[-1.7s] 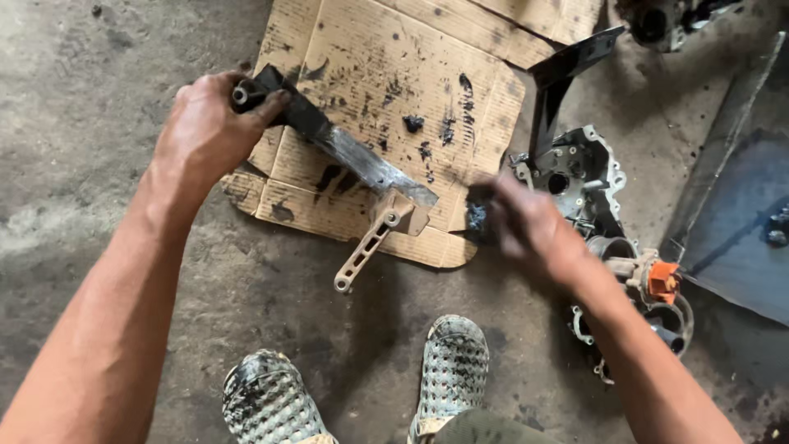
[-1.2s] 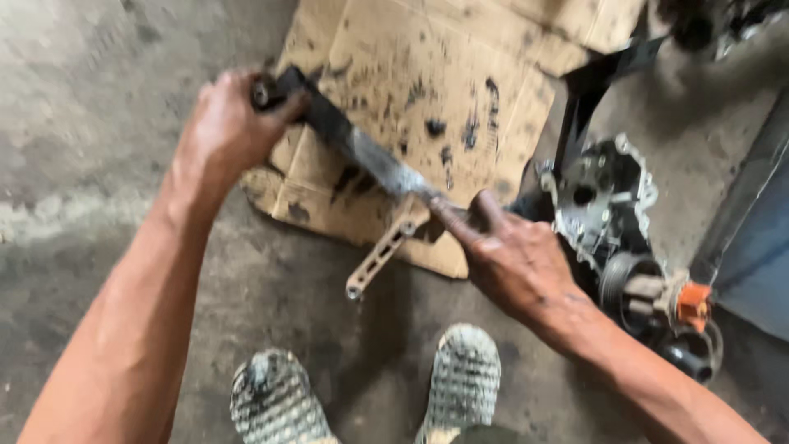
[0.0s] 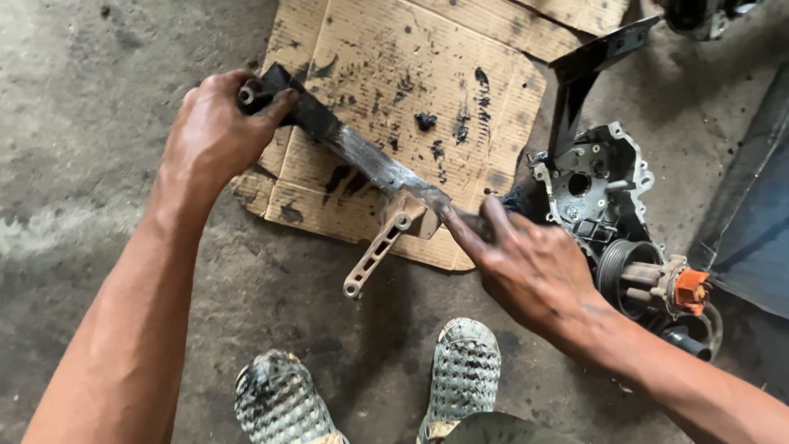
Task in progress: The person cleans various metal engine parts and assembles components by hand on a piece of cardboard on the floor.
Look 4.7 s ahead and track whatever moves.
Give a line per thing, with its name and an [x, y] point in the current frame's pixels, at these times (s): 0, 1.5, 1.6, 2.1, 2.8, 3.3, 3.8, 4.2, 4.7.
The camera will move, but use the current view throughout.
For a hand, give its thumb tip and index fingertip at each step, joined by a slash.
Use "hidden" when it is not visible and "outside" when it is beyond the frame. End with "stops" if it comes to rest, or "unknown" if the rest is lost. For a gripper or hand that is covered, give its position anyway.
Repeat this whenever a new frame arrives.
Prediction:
greasy metal engine bracket: [357, 150] [361, 130] [361, 137] [361, 133] [360, 127] [363, 133] [366, 139] [358, 129] [356, 148]
thin metal scraper blade: [469, 221] [479, 191] [475, 184] [472, 186] [481, 179] [480, 193] [478, 207] [477, 188] [503, 163]
left hand: [288, 104]/[245, 76] [275, 109]/[252, 119] [274, 114]/[240, 114] [282, 105]/[252, 122] [280, 100]/[244, 114] [286, 104]/[240, 119] [282, 107]/[244, 121] [280, 104]/[243, 123] [271, 120]/[247, 134]
right hand: [491, 227]/[431, 193] [482, 228]/[465, 176] [473, 218]/[458, 175] [472, 238]/[455, 175] [471, 243]/[463, 181] [475, 238]/[462, 170] [476, 233]/[465, 171] [470, 240]/[458, 174] [491, 179]/[468, 145]

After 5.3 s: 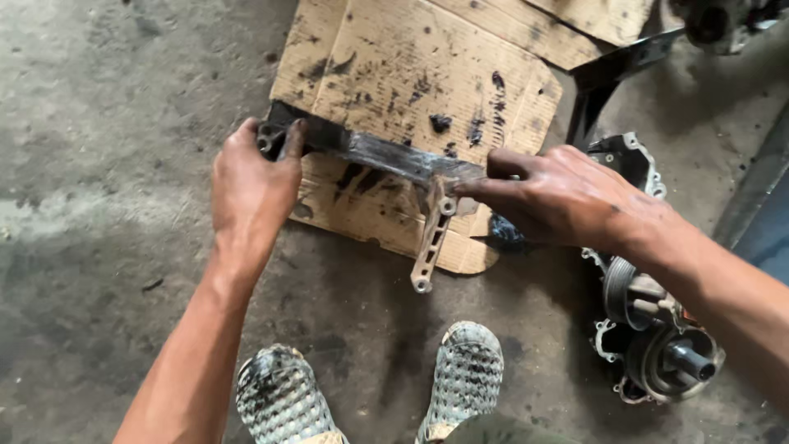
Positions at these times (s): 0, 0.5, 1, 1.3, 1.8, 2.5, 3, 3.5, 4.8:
greasy metal engine bracket: [376, 153] [365, 155] [359, 157] [354, 156] [278, 174] [294, 162] [293, 170] [349, 190] [309, 203]
thin metal scraper blade: [496, 180] [480, 173] [465, 166] [456, 163] [426, 184] [383, 168] [392, 141] hidden [369, 166]
left hand: [296, 128]/[267, 132] [292, 123]/[264, 125] [283, 132]/[243, 128] [275, 134]/[256, 137] [290, 136]/[224, 83] [274, 92]/[275, 53] [235, 92]/[256, 71] [392, 255]/[356, 207] [424, 247]/[405, 268]
right hand: [500, 205]/[441, 181] [490, 169]/[467, 157] [462, 175]/[473, 159] [482, 162]/[484, 149] [442, 200]/[422, 168] [394, 171]/[402, 176] [405, 150]/[418, 142] [406, 161]/[413, 160] [372, 168]/[384, 162]

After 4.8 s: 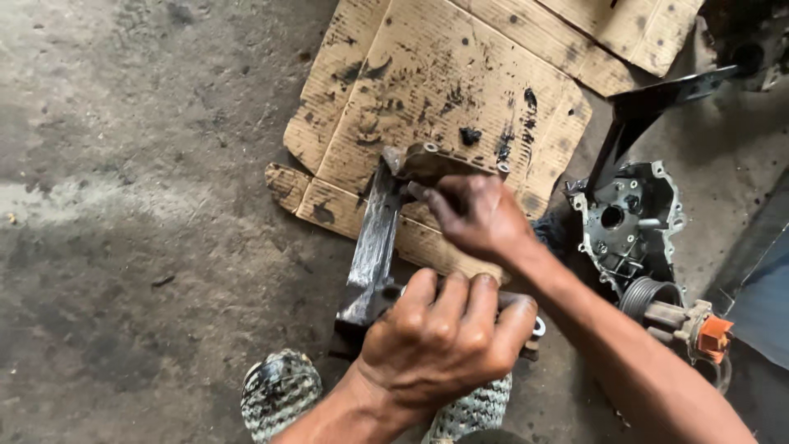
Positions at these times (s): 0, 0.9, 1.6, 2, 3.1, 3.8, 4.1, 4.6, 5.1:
greasy metal engine bracket: [380, 234] [401, 334] [447, 344] [466, 350] [506, 296] [512, 231] [496, 229] [512, 234] [543, 246]
thin metal scraper blade: [425, 191] [784, 87] hidden [653, 164] [625, 179] [569, 181] [558, 193] [574, 182] [595, 173]
left hand: [505, 298]/[481, 319] [499, 415]/[510, 400] [552, 418]/[560, 382] [584, 370]/[587, 336] [507, 336]/[550, 269] [525, 268]/[515, 211] [517, 262]/[501, 228] [547, 276]/[539, 227] [560, 291]/[568, 241]
right hand: [430, 194]/[441, 188] [785, 65]/[714, 31] unknown

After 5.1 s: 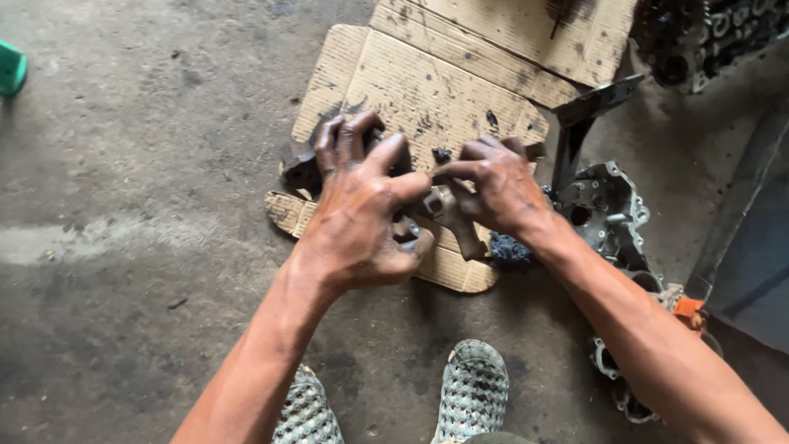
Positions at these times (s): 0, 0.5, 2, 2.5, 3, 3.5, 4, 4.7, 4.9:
greasy metal engine bracket: [407, 207] [408, 206] [392, 188] [392, 194] [397, 196] [401, 202] stops
thin metal scraper blade: [475, 165] [480, 179] [495, 154] [488, 162] [490, 165] [494, 198] [482, 192] [482, 170] [506, 192]
left hand: [425, 237]/[422, 202] [426, 237]/[429, 186] [413, 210]/[407, 176] [412, 214]/[406, 181] [416, 220]/[405, 192] [414, 218]/[401, 198] [420, 224]/[409, 197] [421, 225]/[408, 194] [416, 218]/[400, 198]
right hand: [440, 193]/[431, 180] [437, 209]/[430, 188] [463, 194]/[450, 190] [484, 192]/[456, 189] [472, 211]/[452, 204] [485, 223]/[461, 211] [473, 222]/[444, 207] [477, 206]/[444, 203] [479, 214]/[444, 211]

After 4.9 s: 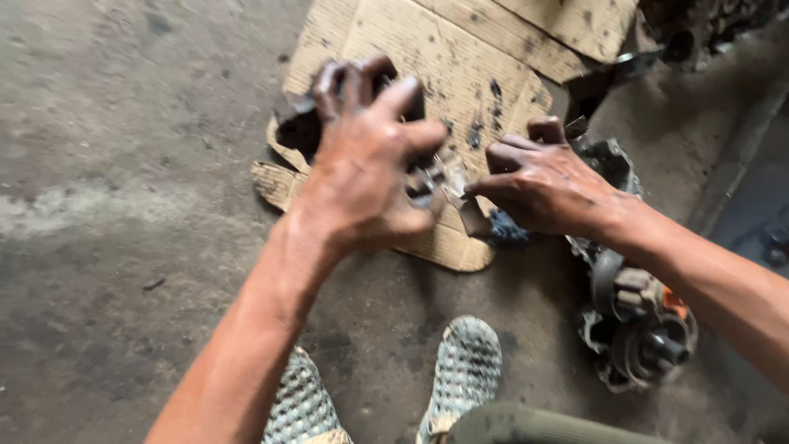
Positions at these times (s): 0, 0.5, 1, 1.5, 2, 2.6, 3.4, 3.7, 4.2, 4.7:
greasy metal engine bracket: [417, 175] [410, 171] [420, 173] [427, 173] [455, 157] [386, 191] [389, 206] [384, 205] [376, 211] [366, 193]
thin metal scraper blade: [518, 163] [504, 149] [500, 118] [503, 125] [552, 94] [425, 125] [450, 133] hidden hidden hidden
left hand: [431, 187]/[416, 164] [436, 197]/[423, 167] [447, 204]/[458, 152] [448, 206]/[436, 162] [466, 116]/[395, 183] [400, 15]/[389, 74] [445, 7]/[385, 104] outside/[373, 73] [431, 10]/[368, 103] [417, 5]/[367, 98]
right hand: [486, 184]/[450, 179] [490, 181]/[464, 178] [482, 177]/[463, 163] [471, 163]/[447, 146] [536, 97]/[548, 90] [420, 126]/[427, 123] [406, 113]/[414, 121] [404, 131]/[405, 124] [398, 131]/[398, 118] [396, 145]/[394, 141]

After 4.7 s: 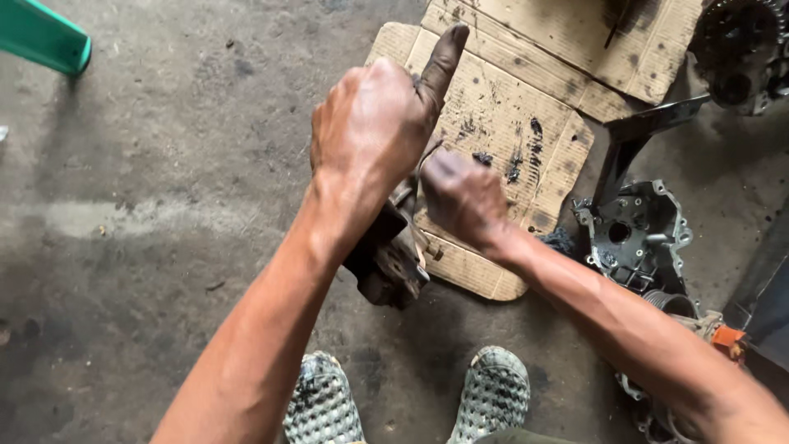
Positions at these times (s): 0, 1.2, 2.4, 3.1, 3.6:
greasy metal engine bracket: [394, 222] [386, 232] [377, 228] [440, 180] [430, 169]
thin metal scraper blade: hidden [465, 168] [422, 226] [460, 201] [414, 227]
left hand: [444, 60]/[400, 138] [443, 62]/[396, 145] [401, 51]/[379, 133] [357, 165]/[368, 201] [353, 169]/[358, 204]
right hand: [433, 177]/[432, 174] [417, 185]/[415, 176] [417, 225]/[419, 218] [453, 204]/[452, 191] [432, 205]/[423, 210]

